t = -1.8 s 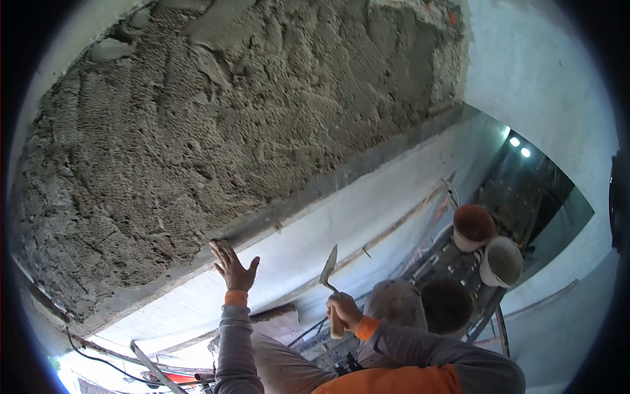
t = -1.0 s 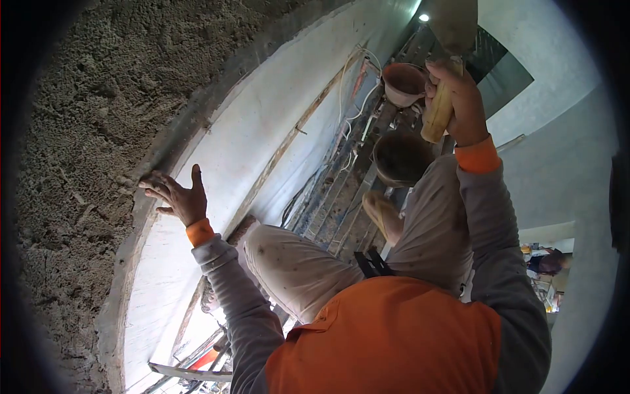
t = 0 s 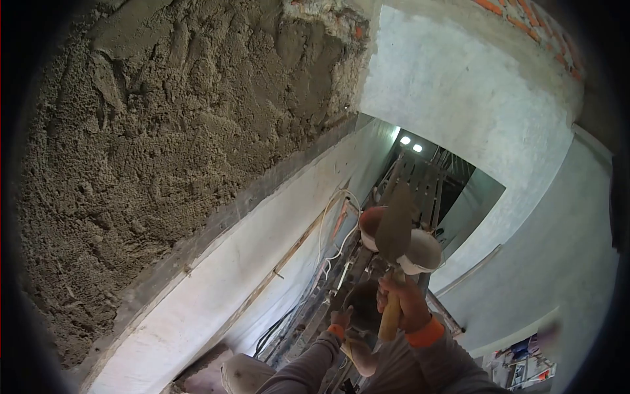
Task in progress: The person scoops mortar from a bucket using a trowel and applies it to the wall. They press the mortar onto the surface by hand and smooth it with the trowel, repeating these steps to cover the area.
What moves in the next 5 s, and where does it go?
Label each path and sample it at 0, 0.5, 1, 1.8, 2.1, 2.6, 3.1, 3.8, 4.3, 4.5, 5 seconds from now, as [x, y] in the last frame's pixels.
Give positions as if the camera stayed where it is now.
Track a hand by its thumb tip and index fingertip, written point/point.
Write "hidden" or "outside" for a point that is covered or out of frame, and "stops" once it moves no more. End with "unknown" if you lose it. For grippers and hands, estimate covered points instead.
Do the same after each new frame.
pointed trowel with wooden handle: [395, 261] [402, 261] [393, 260] [349, 103] [336, 80] [313, 78] [334, 72] [310, 78] [291, 296] [285, 320] [280, 362]
dark mortar bucket: [365, 304] [357, 304] [319, 327] [326, 312] [330, 306] [311, 326] [314, 321] [304, 339] [292, 352] [279, 367] [274, 372]
left hand: [349, 308]/[343, 308] [332, 292]/[329, 292] [289, 317]/[290, 318] [275, 318]/[275, 322] [274, 325]/[274, 328] [266, 359]/[266, 360] [260, 351]/[261, 354] [244, 358]/[246, 360] [246, 372]/[251, 375] [242, 380]/[246, 383] [241, 382]/[245, 383]
right hand: [385, 282]/[388, 282] [393, 283]/[395, 283] [383, 282]/[387, 281] [338, 108]/[339, 109] [319, 80]/[321, 81] [291, 79]/[292, 85] [332, 66]/[325, 68] [304, 105]/[310, 90] [313, 293]/[302, 292] [303, 314]/[296, 315] [295, 361]/[291, 360]

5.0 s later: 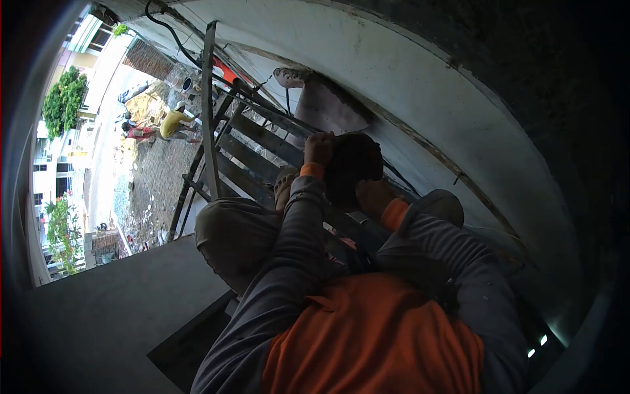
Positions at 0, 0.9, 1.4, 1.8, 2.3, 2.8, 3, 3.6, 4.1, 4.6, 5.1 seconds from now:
pointed trowel with wooden handle: [362, 177] [372, 184] [373, 183] [375, 184] [370, 187] [390, 195] [439, 208] hidden hidden [420, 186] [371, 192]
left hand: [332, 134]/[331, 138] [328, 132]/[327, 136] [323, 131]/[322, 136] [323, 131]/[323, 135] [319, 131]/[319, 135] [318, 131]/[317, 134] [324, 130]/[322, 133] [340, 123]/[337, 126] [337, 127]/[337, 129] [327, 128]/[326, 133] [327, 130]/[325, 133]
right hand: [364, 194]/[365, 190] [367, 195]/[364, 188] [376, 197]/[375, 192] [378, 194]/[376, 188] [365, 203]/[356, 191] [401, 213]/[399, 217] [446, 239]/[436, 236] unknown

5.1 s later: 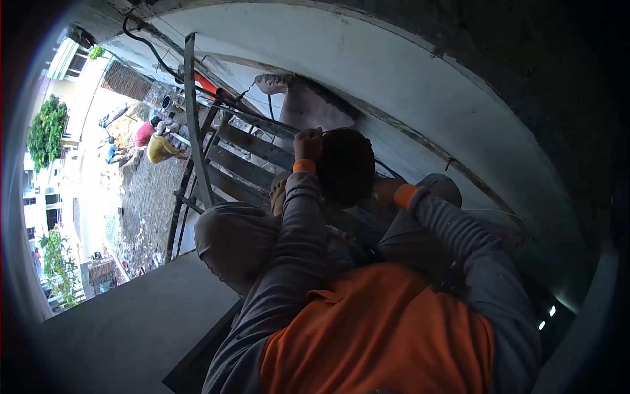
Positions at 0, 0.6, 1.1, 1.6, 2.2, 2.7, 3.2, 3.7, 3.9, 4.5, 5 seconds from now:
pointed trowel with wooden handle: [370, 185] [369, 175] [353, 187] [372, 176] [592, 208] hidden hidden hidden hidden hidden hidden
left hand: [320, 129]/[318, 133] [321, 133]/[319, 135] [297, 135]/[298, 139] [300, 130]/[301, 134] [318, 121]/[317, 128] [316, 119]/[314, 123] [319, 123]/[317, 126] [320, 126]/[321, 128] [322, 125]/[322, 128] stops
right hand: [379, 199]/[378, 195] [375, 186]/[373, 184] [362, 199]/[362, 197] [391, 196]/[385, 198] [585, 240]/[586, 200] unknown

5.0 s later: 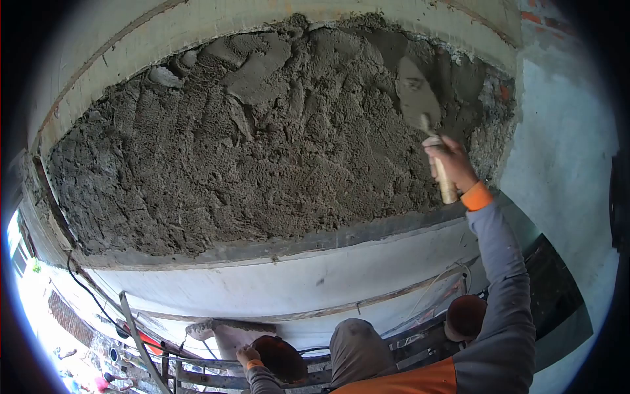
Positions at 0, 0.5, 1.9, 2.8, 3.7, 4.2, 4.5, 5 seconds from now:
pointed trowel with wooden handle: [427, 128] [456, 82] [339, 323] [416, 216] [337, 125] [505, 124] [400, 164] [296, 345]
right hand: [429, 149]/[428, 147] [468, 97]/[472, 89] [347, 346]/[346, 338] [396, 210]/[404, 210] [335, 113]/[326, 117] [461, 106]/[481, 108] [384, 196]/[391, 177] [312, 350]/[309, 346]

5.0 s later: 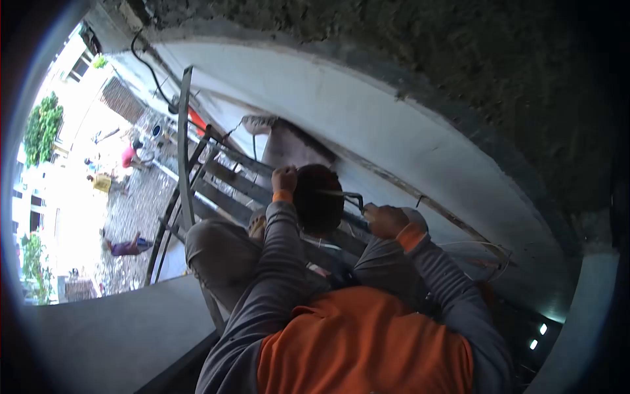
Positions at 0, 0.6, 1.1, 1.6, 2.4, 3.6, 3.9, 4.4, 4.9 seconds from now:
pointed trowel with wooden handle: [357, 201] [332, 203] [333, 218] [337, 206] [334, 223] [573, 284] [582, 208] [497, 235] [492, 242]
left hand: [294, 166]/[292, 170] [293, 167]/[292, 172] [300, 168]/[300, 173] [307, 170]/[304, 173] [282, 168]/[283, 172] [303, 162]/[298, 166] [302, 163]/[296, 167] unknown
right hand: [370, 219]/[369, 211] [335, 217]/[335, 206] [334, 226]/[334, 215] [344, 213]/[345, 210] [340, 236]/[335, 228] [572, 250]/[573, 261] [564, 197]/[571, 199] [486, 228]/[490, 227] [485, 235]/[486, 235]

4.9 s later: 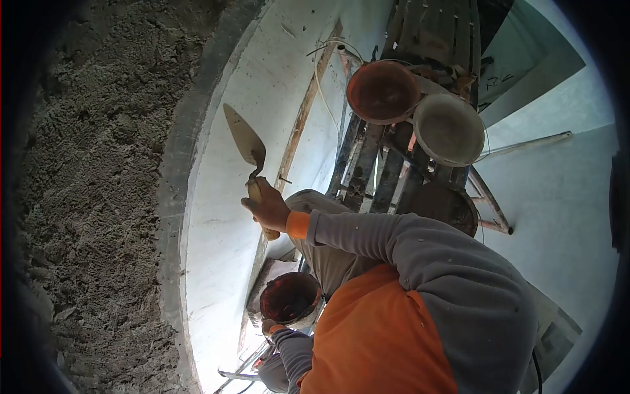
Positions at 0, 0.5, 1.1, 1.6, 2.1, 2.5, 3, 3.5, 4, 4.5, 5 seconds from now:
pointed trowel with wooden handle: [256, 172] [225, 44] [144, 67] outside [200, 244] [283, 293] [296, 298] [297, 303] [301, 297] [304, 293] [299, 285]
dark mortar bucket: hidden hidden hidden [290, 297] [292, 294] [284, 312] stops
right hand: [244, 200]/[249, 188] [203, 64]/[213, 57] [129, 87]/[135, 87] outside [228, 264]/[219, 255] [296, 289]/[291, 285] [305, 296]/[299, 295] [304, 302]/[297, 302] [308, 297]/[298, 300] [309, 292]/[302, 294] [305, 281]/[298, 285]

